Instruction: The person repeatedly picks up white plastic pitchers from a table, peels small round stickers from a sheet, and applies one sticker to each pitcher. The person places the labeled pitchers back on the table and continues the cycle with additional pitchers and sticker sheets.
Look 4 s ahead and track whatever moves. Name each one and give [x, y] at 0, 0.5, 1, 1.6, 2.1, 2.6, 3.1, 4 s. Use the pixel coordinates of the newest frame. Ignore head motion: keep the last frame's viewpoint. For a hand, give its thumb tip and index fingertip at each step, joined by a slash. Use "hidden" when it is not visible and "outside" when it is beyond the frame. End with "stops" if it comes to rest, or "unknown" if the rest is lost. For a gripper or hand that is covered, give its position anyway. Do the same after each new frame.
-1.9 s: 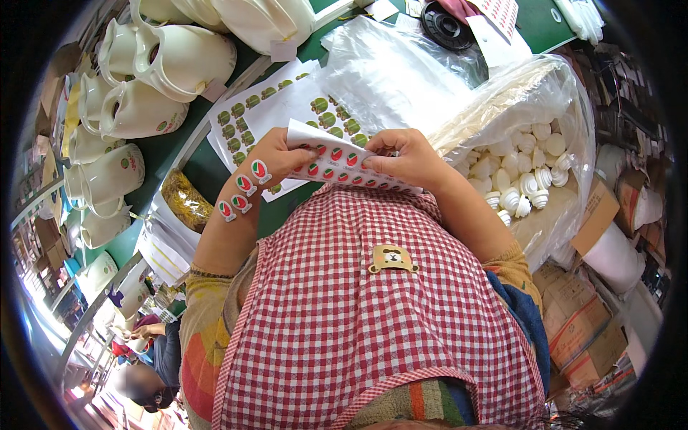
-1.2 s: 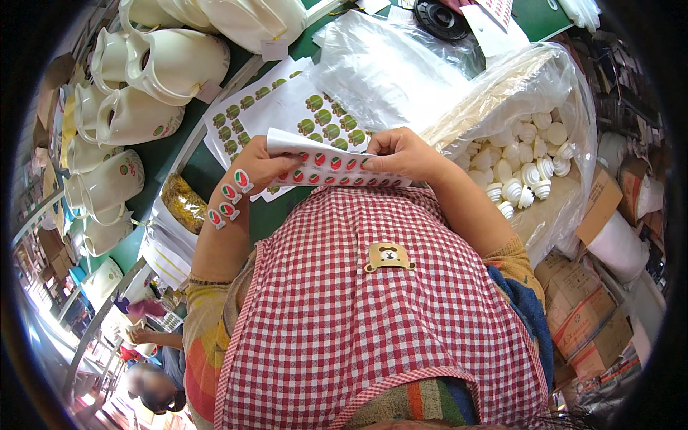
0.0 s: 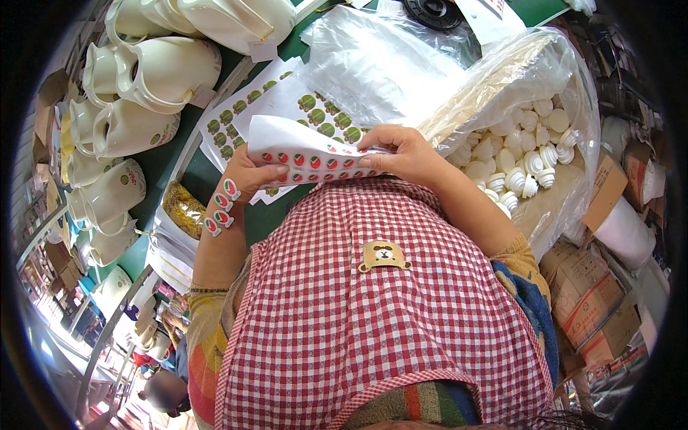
sheet of red and green stickers: [310, 156] [311, 159] [308, 158] [325, 146] [310, 107] [327, 143] [335, 144] [319, 148]
small red and green sticker: hidden hidden hidden [385, 103] [282, 152] [267, 153] [304, 158] [255, 160]
left hand: [285, 170]/[287, 145] [286, 172]/[288, 149] [287, 176]/[293, 148] [303, 157]/[305, 132] [328, 149]/[331, 125] [310, 152]/[312, 129] [332, 157]/[339, 133] [302, 156]/[306, 128]
right hand: [366, 164]/[362, 153] [369, 164]/[365, 159] [377, 175]/[369, 172] [394, 107]/[390, 105] [306, 164]/[296, 156] [368, 139]/[363, 127] [334, 117]/[329, 111] [375, 139]/[366, 128]

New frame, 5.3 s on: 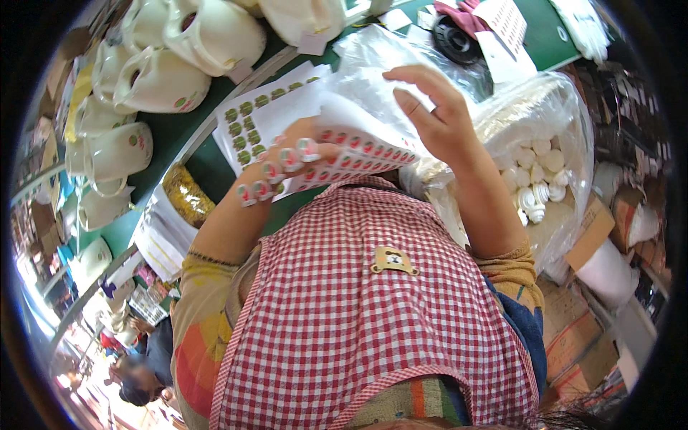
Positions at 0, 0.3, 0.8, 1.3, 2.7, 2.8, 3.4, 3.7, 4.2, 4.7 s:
sheet of red and green stickers: [357, 145] [336, 157] [332, 162] [335, 164] [325, 158] [327, 157] [396, 118] [386, 112] [344, 152] [342, 161]
small red and green sticker: [307, 149] [265, 153] [264, 160] [264, 165] [257, 156] [258, 156] [333, 116] [304, 131] [256, 143] [255, 142]
small red and green sticker: hidden hidden hidden hidden [393, 152] [394, 148] [273, 181] [254, 198] [223, 206] [221, 202]
left hand: [344, 151]/[350, 135] [312, 154]/[317, 130] [310, 162]/[318, 138] [307, 170]/[318, 142] [302, 157]/[307, 134] [302, 156]/[307, 134] [362, 138]/[368, 121] [349, 136]/[354, 116] [317, 141]/[323, 120] [311, 148]/[320, 128]
right hand: [397, 99]/[389, 83] [402, 167]/[395, 142] [410, 163]/[399, 158] [409, 164]/[402, 162] [418, 149]/[411, 146] [420, 145]/[414, 141] [297, 192]/[282, 184] [341, 165]/[332, 147] [422, 160]/[407, 140] [421, 162]/[404, 152]

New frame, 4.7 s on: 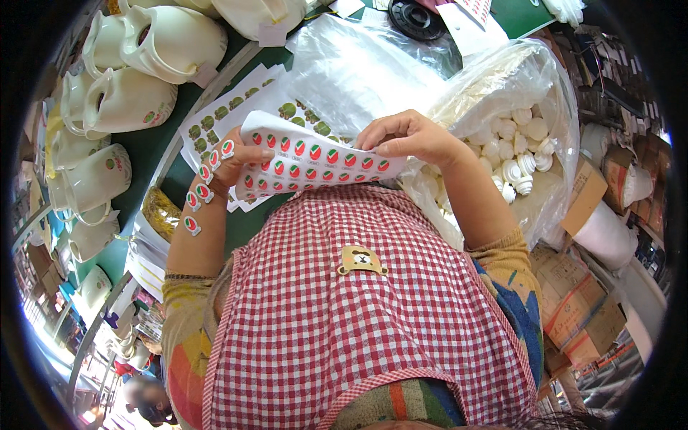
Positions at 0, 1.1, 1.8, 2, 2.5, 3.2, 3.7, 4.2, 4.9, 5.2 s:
sheet of red and green stickers: [312, 159] [226, 141] stops
small red and green sticker: [214, 159] [186, 41] [224, 189] [243, 186] [257, 168] [269, 176] [264, 174] [267, 175] [311, 153] [328, 138]
small red and green sticker: [191, 225] [173, 140] [183, 260] [191, 250] [196, 238] [201, 242] [199, 243] [200, 243] [216, 232] [228, 225]
white plastic pitcher: [262, 13] outside [289, 140] [296, 140] [304, 136] [313, 131] [311, 128] [311, 126] [304, 106] [304, 97]
white screw lid: hidden [486, 135] [331, 90] [349, 117] [353, 120] [383, 106] [348, 108] [366, 100] [346, 60] [338, 55]
left hand: [269, 155]/[278, 132] [203, 2]/[212, 1] [268, 171]/[282, 162] [286, 177]/[302, 153] [292, 168]/[318, 141] [305, 166]/[322, 146] [303, 160]/[317, 139] [304, 160]/[319, 137] [333, 123]/[330, 114] [353, 122]/[345, 110]
right hand: [385, 152]/[366, 144] [477, 141]/[491, 129] [343, 127]/[376, 86] [367, 155]/[368, 69] [385, 159]/[340, 80] [407, 84]/[411, 67] [395, 101]/[398, 54] [371, 131]/[377, 53] [343, 72]/[342, 47] [334, 107]/[339, 92]

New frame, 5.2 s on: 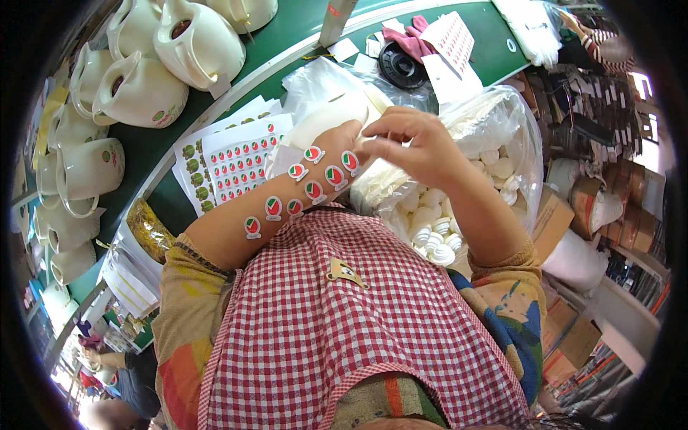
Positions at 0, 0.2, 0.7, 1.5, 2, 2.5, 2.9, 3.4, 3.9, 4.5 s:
small red and green sticker: [350, 162] [358, 164] [392, 128] [351, 157] [363, 175] hidden hidden hidden hidden hidden
small red and green sticker: [253, 227] [257, 226] [229, 186] [243, 170] [251, 187] [212, 81] outside outside outside hidden
white plastic pitcher: [328, 129] [334, 127] [339, 137] [337, 134] [354, 133] outside outside outside stops
white screw lid: [376, 102] [386, 103] [336, 66] [314, 73] [364, 61] outside outside outside stops
white plastic pitcher: hidden hidden hidden hidden hidden outside outside outside outside [287, 56]
left hand: [373, 152]/[365, 143] [376, 163]/[370, 147] [337, 87]/[341, 88] [342, 77]/[342, 83] [398, 118]/[389, 110] outside outside outside unknown
right hand: [375, 137]/[375, 128] [369, 163]/[368, 155] [397, 137]/[395, 136] [353, 157]/[359, 157] [414, 125]/[410, 127] outside outside [506, 57]/[502, 55] [448, 185]/[462, 179] [467, 196]/[472, 186]

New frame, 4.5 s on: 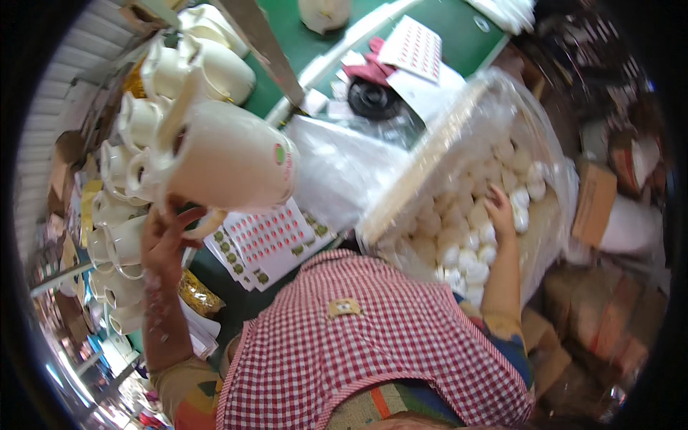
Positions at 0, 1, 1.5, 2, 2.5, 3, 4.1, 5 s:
small red and green sticker: hidden [374, 245] [374, 235] [385, 221] [171, 293] [161, 205] [359, 242] [398, 225]
white plastic pitcher: [224, 156] [286, 166] stops
white screw lid: hidden [466, 248] [430, 265] [476, 244] [317, 181] [268, 154] stops
white screw lid: hidden hidden hidden [474, 218] [281, 136] [183, 62] hidden hidden
white screw lid: hidden hidden hidden [467, 220] [247, 204] [165, 96] hidden hidden
left hand: [171, 217]/[176, 198] [424, 245]/[428, 232] [403, 254]/[415, 230] [451, 241]/[473, 201] [260, 220]/[258, 150] [171, 116]/[166, 93] [431, 234]/[439, 217] [434, 237]/[451, 217]
right hand: [484, 202]/[488, 188] [466, 243]/[463, 229] [436, 262]/[435, 241] [487, 240]/[477, 209] [313, 175]/[265, 131] [179, 53]/[175, 36] [460, 242]/[473, 230] [445, 247]/[439, 239]

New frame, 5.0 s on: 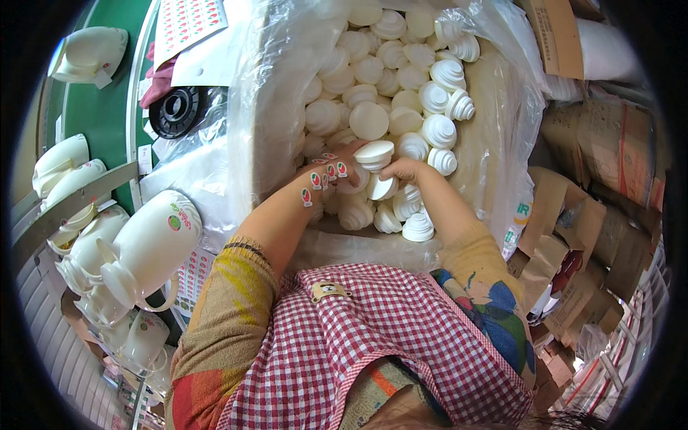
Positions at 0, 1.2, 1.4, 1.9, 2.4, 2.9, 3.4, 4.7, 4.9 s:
small red and green sticker: [306, 197] [144, 375] [140, 357] [119, 351] [110, 308] [150, 384] [209, 339] [210, 366] [212, 366]
white plastic pitcher: [153, 245] [153, 245] [153, 245] [153, 245] [153, 245] [153, 245] [150, 247] [211, 273] [210, 272]
white screw lid: [120, 285] [120, 285] [120, 285] [120, 285] [120, 285] [120, 285] [122, 268] [209, 259] [207, 252]
white screw lid: [373, 155] [87, 322] [94, 315] [91, 309] stops
white screw lid: [353, 180] [105, 362] [94, 345] [68, 336] [61, 287] [62, 289] [62, 289] hidden hidden
white screw lid: [383, 186] [102, 315] [94, 293] [42, 235] [42, 228] hidden hidden hidden hidden
left hand: [354, 185]/[368, 144] [107, 329]/[79, 317] [115, 327]/[89, 311] [74, 305]/[64, 313] [73, 263]/[63, 259] [101, 334]/[94, 331] [176, 278]/[176, 265] [194, 303]/[210, 300] [193, 300]/[210, 297]
right hand: [381, 182]/[374, 171] [100, 333]/[89, 308] [96, 314]/[80, 292] [39, 244]/[31, 224] [41, 228]/[37, 216] [74, 313]/[65, 308] [141, 277]/[101, 264] [240, 272]/[176, 265] [229, 274]/[174, 238]

